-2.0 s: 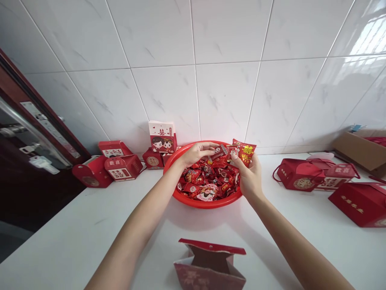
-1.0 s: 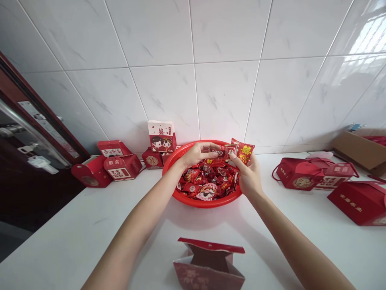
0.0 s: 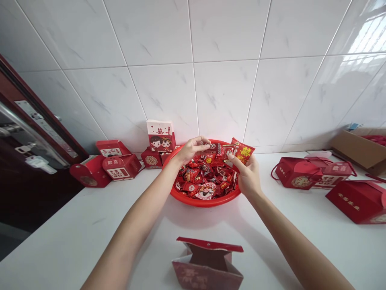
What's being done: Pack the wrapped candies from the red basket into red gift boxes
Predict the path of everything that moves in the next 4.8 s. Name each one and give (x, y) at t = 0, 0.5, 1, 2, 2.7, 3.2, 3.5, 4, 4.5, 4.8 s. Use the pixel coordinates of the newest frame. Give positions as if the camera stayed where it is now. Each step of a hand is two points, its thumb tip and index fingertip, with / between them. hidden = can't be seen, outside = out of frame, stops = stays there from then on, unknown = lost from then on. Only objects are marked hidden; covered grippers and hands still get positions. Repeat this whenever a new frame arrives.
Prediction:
large red snack packet with gold print: (243, 151) (241, 152) (238, 154) (234, 154) (236, 154) (234, 154) (233, 154) hidden hidden hidden
left hand: (214, 148)/(211, 146) (213, 153)/(215, 147) (215, 155)/(218, 147) (221, 153)/(221, 150) (215, 156)/(219, 147) (217, 156)/(220, 149) (218, 158)/(220, 150) (222, 152)/(217, 155) (222, 152)/(216, 157) (219, 145)/(215, 154)
right hand: (230, 153)/(233, 148) (229, 154)/(231, 148) (225, 155)/(228, 148) (224, 156)/(226, 150) (225, 153)/(226, 151) (223, 155)/(225, 151) (220, 156)/(223, 150) (219, 159)/(223, 152) (221, 158)/(224, 151) (223, 157)/(226, 150)

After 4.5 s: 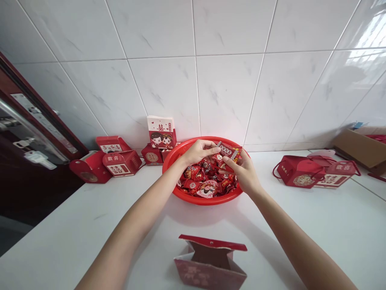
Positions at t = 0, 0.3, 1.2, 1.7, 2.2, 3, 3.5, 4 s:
large red snack packet with gold print: hidden hidden hidden hidden (233, 155) (234, 152) (228, 162) (220, 172)
dark red candy packet with checkered ends: (227, 151) (228, 151) (237, 148) (228, 149) (221, 155) (224, 153) (219, 159) (217, 157)
left hand: (225, 149)/(218, 154) (221, 142)/(217, 151) (217, 150)/(211, 152) (212, 157)/(211, 149) (208, 164)/(216, 156) (211, 161)/(205, 157) (208, 158)/(207, 148) (206, 158)/(206, 149)
right hand: (223, 155)/(227, 148) (225, 154)/(228, 148) (233, 150)/(236, 146) (225, 154)/(227, 148) (219, 160)/(223, 152) (222, 159)/(223, 150) (215, 165)/(216, 156) (208, 171)/(210, 159)

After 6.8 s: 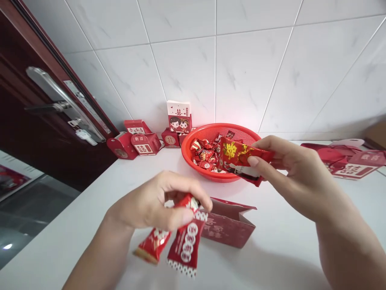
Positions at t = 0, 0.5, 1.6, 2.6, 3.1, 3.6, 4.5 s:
red floral paper gift bag: (227, 225) (228, 232) (212, 224) (212, 224) (219, 224) (219, 219) (219, 211)
large red snack packet with gold print: (241, 159) (221, 196) (235, 231) (249, 229) (226, 192) (217, 183) (218, 200)
dark red candy packet with checkered ends: (188, 242) hidden hidden (184, 246) (180, 246) (179, 239) (170, 246)
long red candy with white print and gold ends: (156, 241) (162, 289) (165, 282) (162, 249) (162, 248) (159, 246) (157, 252)
small red candy with cartoon face: (186, 202) (192, 247) (194, 243) (187, 219) (188, 220) (187, 216) (182, 216)
left hand: (192, 213)/(207, 211) (191, 259)/(207, 259) (192, 247)/(195, 255) (185, 234)/(207, 235) (188, 233)/(219, 234) (187, 229)/(216, 219) (181, 222)/(197, 216)
right hand: (249, 158)/(249, 160) (230, 190)/(233, 193) (255, 239)/(255, 239) (256, 216)/(271, 228) (233, 179)/(241, 188) (229, 180)/(233, 182) (233, 197)/(238, 215)

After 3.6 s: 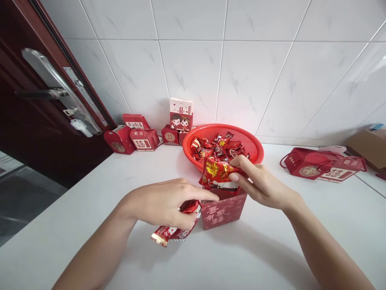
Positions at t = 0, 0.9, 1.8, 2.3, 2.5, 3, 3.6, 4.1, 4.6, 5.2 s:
red floral paper gift bag: (222, 209) (222, 202) (233, 204) (233, 204) (233, 204) (233, 204) (233, 204) (233, 204) (236, 214) (230, 196)
large red snack packet with gold print: (220, 177) (220, 194) hidden hidden hidden hidden hidden hidden hidden hidden
dark red candy packet with checkered ends: (183, 228) (173, 235) (230, 177) (237, 186) (237, 191) hidden hidden hidden hidden hidden
long red candy with white print and gold ends: (164, 234) (161, 240) (202, 206) (199, 215) (187, 228) (201, 220) (211, 213) (206, 221) (198, 272) (212, 228)
small red candy with cartoon face: (190, 207) (185, 207) (209, 174) (214, 187) (207, 196) (218, 188) (221, 179) (234, 179) hidden hidden
left hand: (191, 219)/(218, 211) (184, 213)/(199, 208) (214, 177)/(223, 164) (214, 191)/(226, 187) (205, 200)/(216, 203) (220, 192)/(225, 186) (228, 183)/(230, 174) (219, 194)/(229, 179) (218, 234)/(231, 220) (221, 191)/(232, 184)
right hand: (232, 174)/(235, 176) (235, 190)/(238, 207) (233, 180)/(233, 182) (244, 184)/(240, 189) (248, 191)/(251, 196) (228, 190)/(229, 197) (225, 181)/(228, 179) (242, 178)/(250, 189) (256, 207)/(254, 218) (210, 247)/(221, 233)

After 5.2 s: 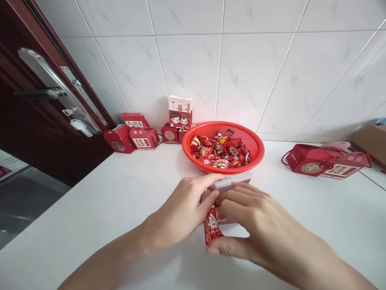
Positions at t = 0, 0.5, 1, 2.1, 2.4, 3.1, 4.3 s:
red floral paper gift bag: (229, 195) (228, 209) (229, 218) (218, 202) (219, 199) (225, 200) (223, 194)
long red candy with white print and gold ends: (212, 226) (243, 192) (231, 208) hidden hidden hidden hidden
left hand: (221, 189)/(232, 182) (221, 200)/(231, 183) (233, 236)/(236, 212) (203, 195)/(217, 166) (208, 179)/(217, 174) (208, 164)/(212, 156) (213, 167)/(216, 162)
right hand: (209, 246)/(221, 232) (243, 199)/(244, 200) (249, 215)/(242, 226) (239, 192)/(247, 187) (238, 177)/(246, 185) (239, 170)/(228, 161) (232, 168)/(233, 175)

